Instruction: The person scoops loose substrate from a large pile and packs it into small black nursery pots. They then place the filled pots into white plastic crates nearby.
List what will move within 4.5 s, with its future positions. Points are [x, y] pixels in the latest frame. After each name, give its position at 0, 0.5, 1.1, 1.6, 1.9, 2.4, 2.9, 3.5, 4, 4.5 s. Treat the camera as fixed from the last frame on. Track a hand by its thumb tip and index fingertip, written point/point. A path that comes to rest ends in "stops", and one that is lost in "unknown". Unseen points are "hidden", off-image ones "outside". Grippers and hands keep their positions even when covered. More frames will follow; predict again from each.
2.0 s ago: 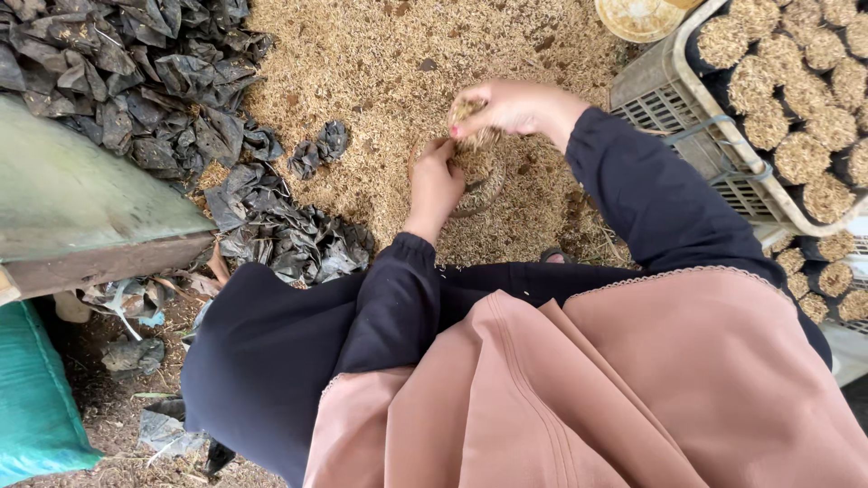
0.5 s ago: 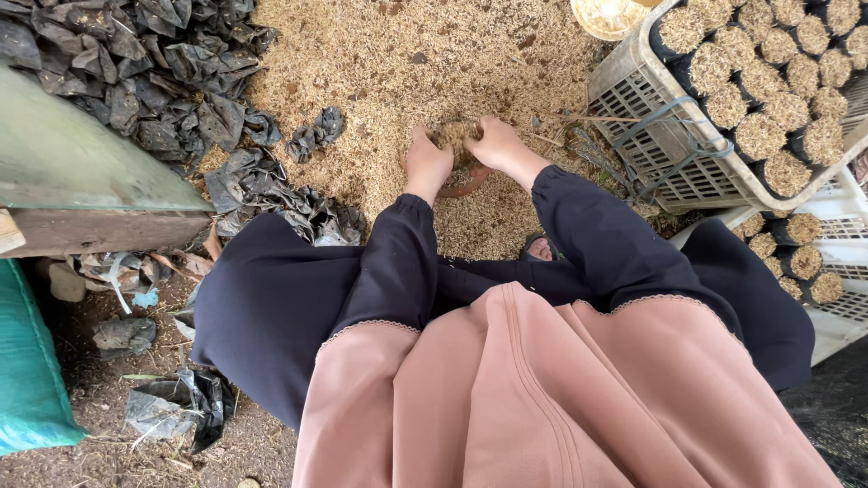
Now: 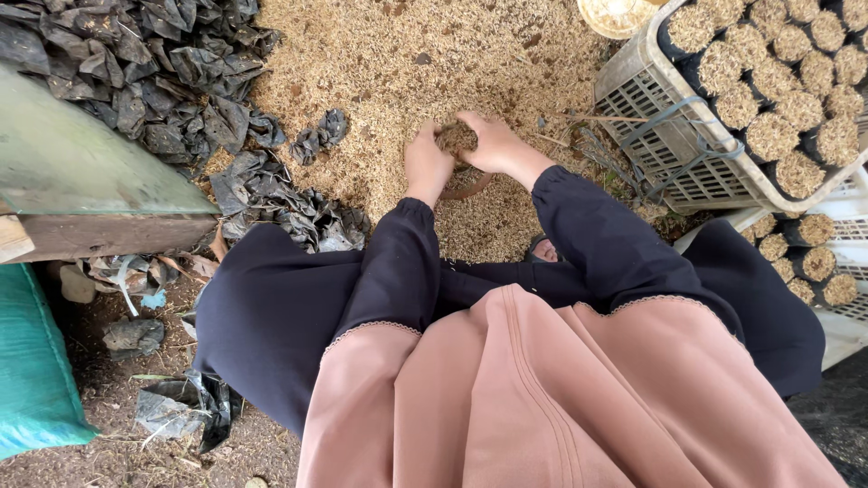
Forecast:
left hand: [445, 148]/[436, 131] [433, 148]/[434, 134] [440, 135]/[439, 128] [437, 138]/[435, 130] [434, 138]/[431, 126] [447, 146]/[442, 126] [451, 143]/[435, 125] [457, 136]/[438, 127] [443, 123]/[438, 113] [444, 126]/[434, 116]
right hand: [465, 150]/[468, 124] [488, 99]/[492, 108] [472, 116]/[482, 121] [456, 121]/[451, 111] [458, 137]/[443, 113] [462, 139]/[462, 115] [473, 130]/[474, 126] [471, 132]/[475, 117] [493, 124]/[493, 120] [462, 219]/[487, 186]

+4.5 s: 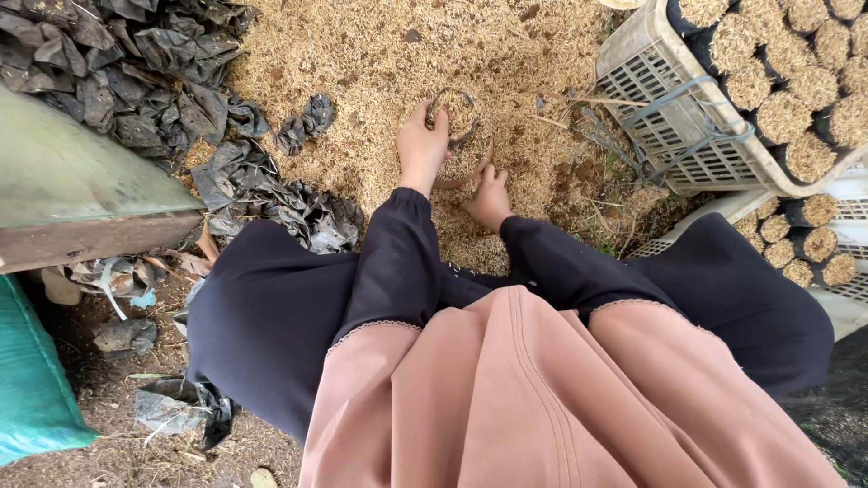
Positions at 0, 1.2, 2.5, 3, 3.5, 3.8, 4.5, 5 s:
small black plastic nursery pot: [452, 118] [460, 104] [465, 105] [462, 110] [460, 116] [459, 120] [460, 111] [463, 111]
left hand: [439, 111]/[429, 99] [448, 102]/[431, 96] [445, 91]/[440, 92] [450, 92]/[440, 95] [446, 92]/[432, 94] [436, 106]/[423, 97] [465, 113]/[448, 98] [458, 107]/[435, 88]
right hand: [462, 207]/[487, 170] [467, 102]/[469, 76] [464, 83]/[482, 89] [475, 86]/[470, 81] [471, 97]/[473, 96] [471, 100]/[474, 98] [472, 89]/[463, 81] [483, 87]/[484, 88]

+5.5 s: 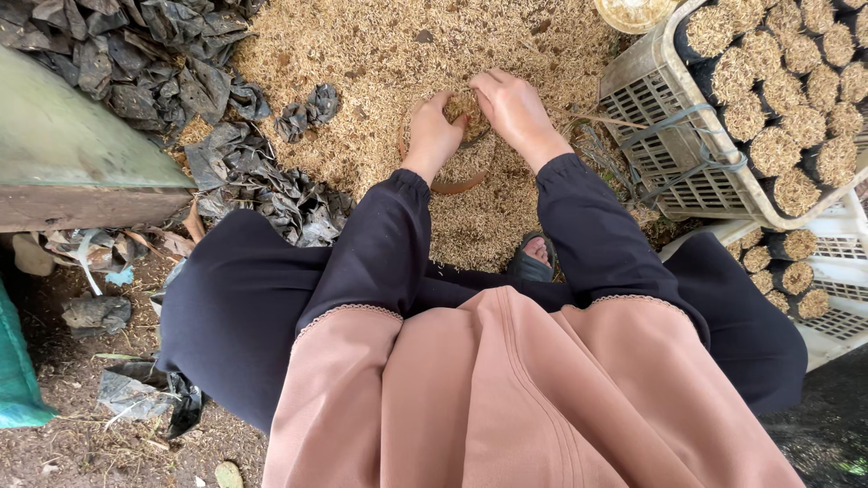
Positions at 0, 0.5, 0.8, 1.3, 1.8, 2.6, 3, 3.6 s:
small black plastic nursery pot: [465, 115] [467, 114] [461, 111] [461, 110] [462, 125] [459, 132] stops
left hand: [463, 118]/[449, 89] [459, 112]/[453, 86] [462, 116]/[456, 87] [455, 108]/[450, 91] [460, 107]/[441, 103] [449, 123]/[429, 111] stops
right hand: [483, 93]/[477, 82] [482, 91]/[478, 86] [484, 86]/[481, 81] [480, 74]/[470, 68] [468, 103]/[480, 88] [479, 107]/[470, 103] [482, 127]/[480, 113] [498, 149]/[506, 137]

